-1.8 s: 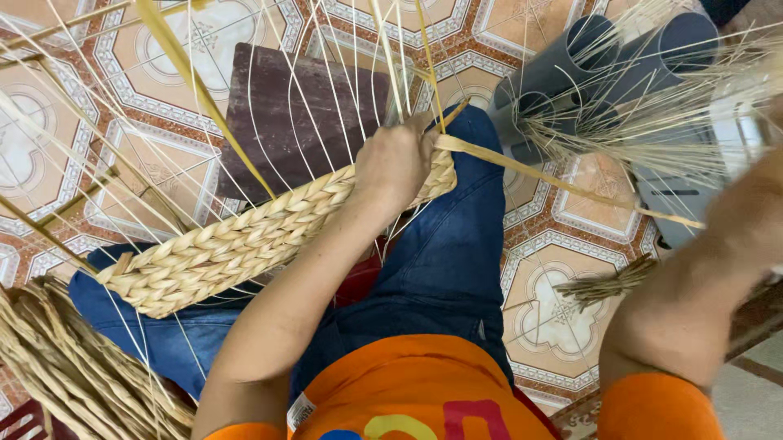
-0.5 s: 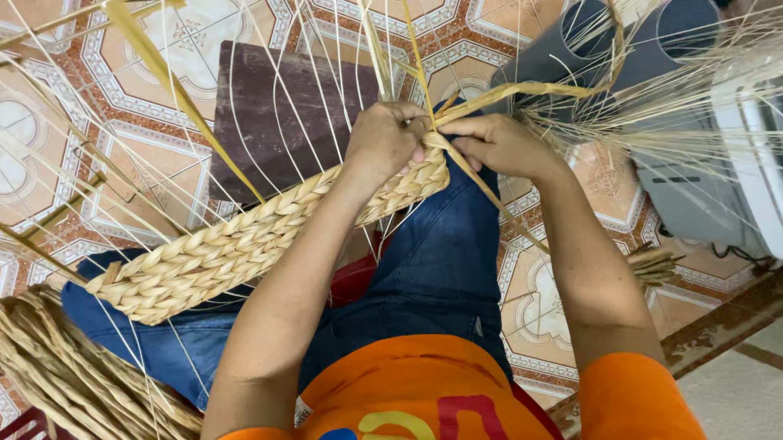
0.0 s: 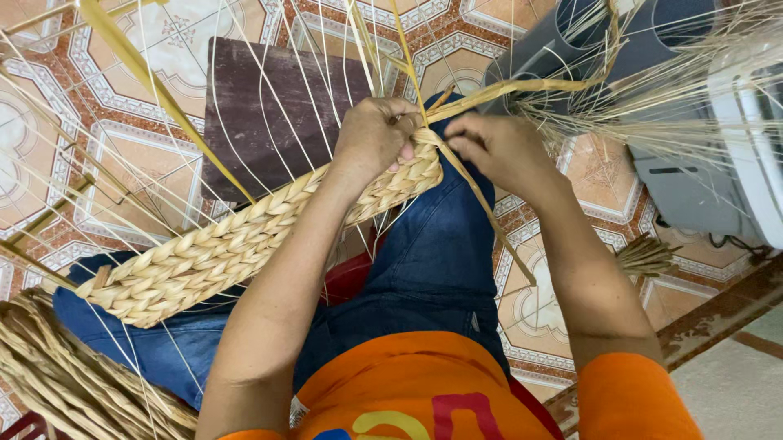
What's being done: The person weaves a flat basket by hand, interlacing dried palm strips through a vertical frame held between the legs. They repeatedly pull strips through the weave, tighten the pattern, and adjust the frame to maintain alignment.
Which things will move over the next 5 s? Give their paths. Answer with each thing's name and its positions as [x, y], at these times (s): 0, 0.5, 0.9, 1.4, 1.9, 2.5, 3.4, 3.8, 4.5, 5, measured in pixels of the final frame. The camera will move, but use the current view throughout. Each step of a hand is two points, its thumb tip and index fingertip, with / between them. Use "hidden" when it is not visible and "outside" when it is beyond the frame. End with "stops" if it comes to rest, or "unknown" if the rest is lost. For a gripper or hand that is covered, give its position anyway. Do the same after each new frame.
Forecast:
longer dried palm strip: [538, 86] [548, 92] [552, 96] [554, 95] [546, 68] [528, 79] [523, 89] [535, 90] stops
thin white reed strand: hidden hidden hidden hidden hidden hidden hidden [563, 171] [544, 158] [511, 191]
left hand: [418, 122]/[421, 115] [412, 122]/[417, 116] [402, 119]/[407, 113] [401, 115]/[404, 118] [396, 120]/[399, 118] [396, 120]/[398, 115] [396, 127]/[397, 118] [393, 133]/[394, 120] [447, 185]/[452, 168] [477, 224]/[497, 188]
right hand: [453, 140]/[452, 129] [436, 121]/[438, 112] [448, 115]/[443, 96] [437, 127]/[441, 108] [439, 96]/[444, 79] [572, 111]/[565, 103] [551, 183]/[559, 183] [553, 188]/[561, 189] [545, 168]/[547, 148] [522, 196]/[526, 193]

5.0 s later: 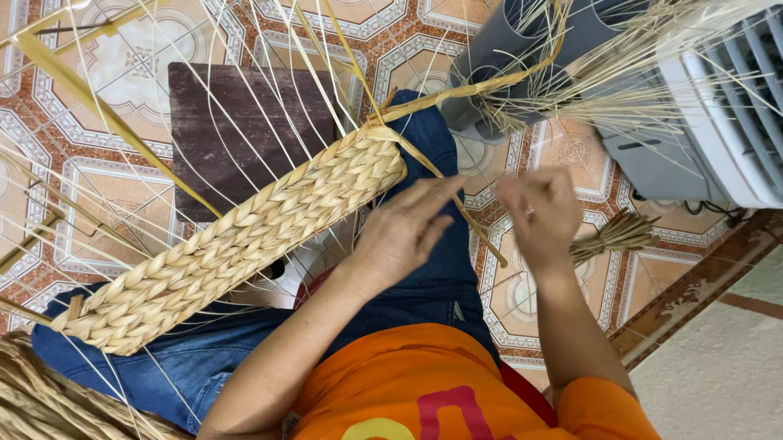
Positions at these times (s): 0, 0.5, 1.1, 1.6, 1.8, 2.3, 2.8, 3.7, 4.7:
thin white reed strand: [487, 187] [375, 234] [367, 307] [373, 287] [375, 258] [542, 139] [533, 148] [419, 108] hidden
left hand: [450, 221]/[465, 185] [292, 228]/[311, 191] [303, 197]/[324, 168] [281, 179]/[317, 165] [259, 165]/[300, 160] [347, 128]/[355, 101] [331, 128]/[339, 111] [402, 103]/[419, 87] [421, 110]/[411, 103]
right hand: [499, 191]/[502, 188] [462, 196]/[431, 181] [380, 265]/[361, 256] [393, 255]/[385, 255] [411, 237]/[409, 238] [649, 129]/[643, 147] [664, 131]/[664, 143] [416, 111]/[415, 116] [424, 149]/[427, 130]

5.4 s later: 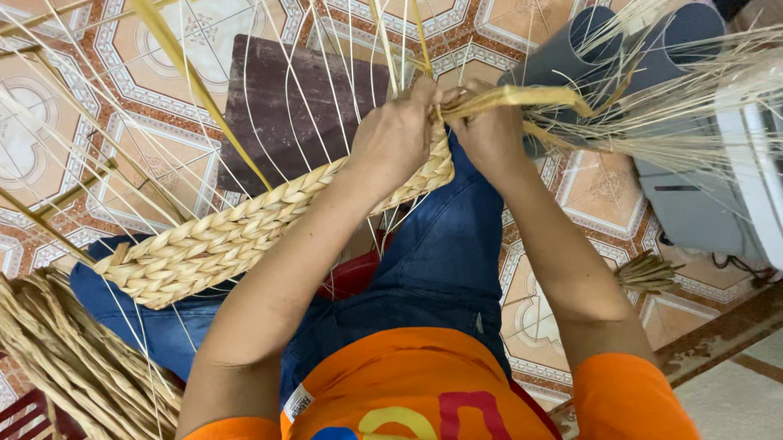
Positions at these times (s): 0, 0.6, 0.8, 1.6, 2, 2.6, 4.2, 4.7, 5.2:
shorter dried palm strip: [544, 134] [392, 77] [379, 100] [321, 315] [311, 260] stops
longer dried palm strip: [532, 95] [525, 106] [500, 159] [525, 178] [376, 207] [239, 79] [391, 109] [296, 62] [295, 81]
left hand: [425, 113]/[428, 95] [421, 103]/[402, 102] [412, 150]/[403, 122] [410, 177]/[397, 132] [311, 94]/[344, 113] [396, 139]/[407, 129] [370, 35]/outside [403, 122]/[386, 105] [377, 156]/[383, 132]
right hand: [447, 105]/[453, 99] [450, 121]/[446, 97] [448, 129]/[434, 106] [416, 126]/[413, 115] [435, 113]/[419, 106] [427, 110]/[431, 102] [426, 107]/[412, 94] [422, 114]/[411, 103] [423, 100]/[426, 98]

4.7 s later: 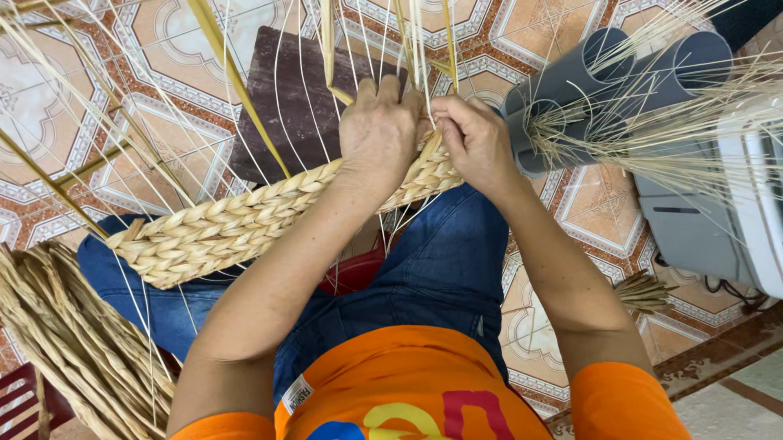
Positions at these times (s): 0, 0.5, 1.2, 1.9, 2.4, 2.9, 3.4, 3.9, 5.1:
shorter dried palm strip: [423, 156] [423, 156] [423, 156] [439, 141] [443, 144] [440, 139] [405, 129] [306, 28] [153, 209]
longer dried palm strip: [328, 55] [330, 73] [279, 169] [279, 169] [279, 169] [279, 169] [279, 169] [279, 169] [231, 245]
left hand: [422, 124]/[408, 106] [396, 155]/[405, 132] [360, 209]/[352, 195] [426, 165]/[426, 112] [439, 139]/[430, 133] [441, 142]/[427, 138] [406, 142]/[408, 130] [425, 87]/[430, 93] [383, 157]/[375, 128]
right hand: [442, 118]/[433, 106] [443, 104]/[447, 103] [470, 80]/[469, 70] [460, 105]/[458, 109] [448, 102]/[452, 101] [445, 104]/[449, 104] [418, 137]/[412, 123] [433, 114]/[437, 110] [424, 106]/[424, 104]

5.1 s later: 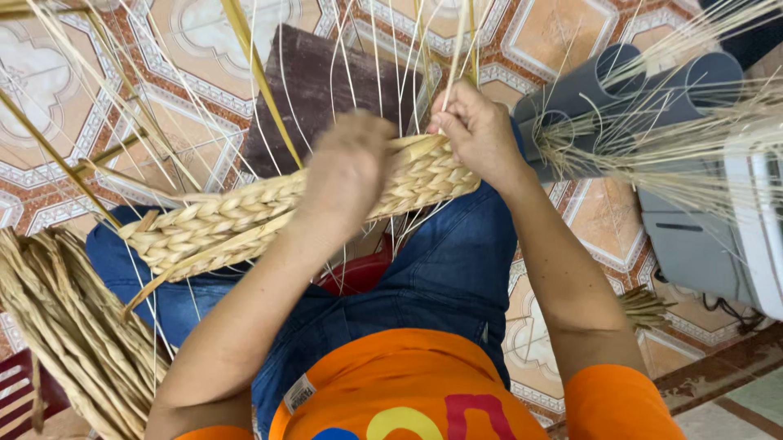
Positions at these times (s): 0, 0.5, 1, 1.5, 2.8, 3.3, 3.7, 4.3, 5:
woven basket on metal frame: [296, 205] [297, 208] [312, 203] [298, 206] [312, 201] stops
shorter dried palm strip: [184, 198] [184, 198] [184, 198] [184, 198] [335, 22] [197, 114] [207, 167] [197, 270] [142, 212]
longer dried palm strip: [239, 242] [205, 129] [261, 75] [215, 135] [193, 216] [193, 216] [193, 216] [367, 154] [336, 150]
left hand: [394, 160]/[387, 131] [407, 160]/[387, 141] [394, 47]/[413, 86] [387, 150]/[367, 104] [370, 39]/[398, 88] [364, 132]/[336, 59] [345, 22]/outside [339, 151]/[332, 159] [320, 152]/[326, 148]
right hand: [437, 111]/[438, 109] [414, 127]/[418, 122] [442, 110]/[440, 109] [423, 123]/[420, 119] [420, 119]/[415, 113] [407, 139]/[397, 122] [409, 125]/[400, 120] [418, 103]/[418, 100] [384, 147]/[382, 121]

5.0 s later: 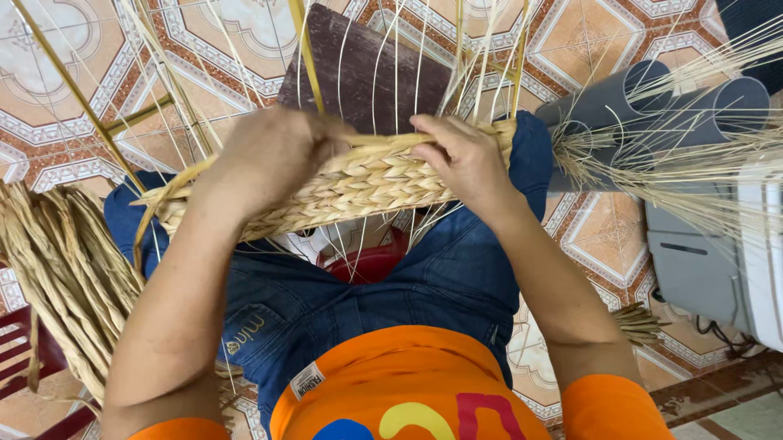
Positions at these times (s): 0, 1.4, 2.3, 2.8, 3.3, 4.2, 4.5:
shorter dried palm strip: [184, 181] [114, 200] [168, 280] [168, 280] [144, 294] [193, 157] [162, 177]
longer dried palm strip: [373, 142] [297, 166] [388, 37] [247, 88] [370, 147] [185, 201] [357, 142]
left hand: [354, 143]/[357, 140] [375, 184]/[399, 129] [405, 129]/[416, 110] [338, 163]/[327, 133] [357, 188]/[344, 151] [371, 151]/[362, 141] [330, 114]/[332, 114]
right hand: [415, 145]/[416, 119] [446, 101]/[440, 100] [405, 129]/[398, 130] [406, 115]/[404, 117] [401, 117]/[398, 124] [385, 137]/[382, 138] [382, 144]/[383, 132]

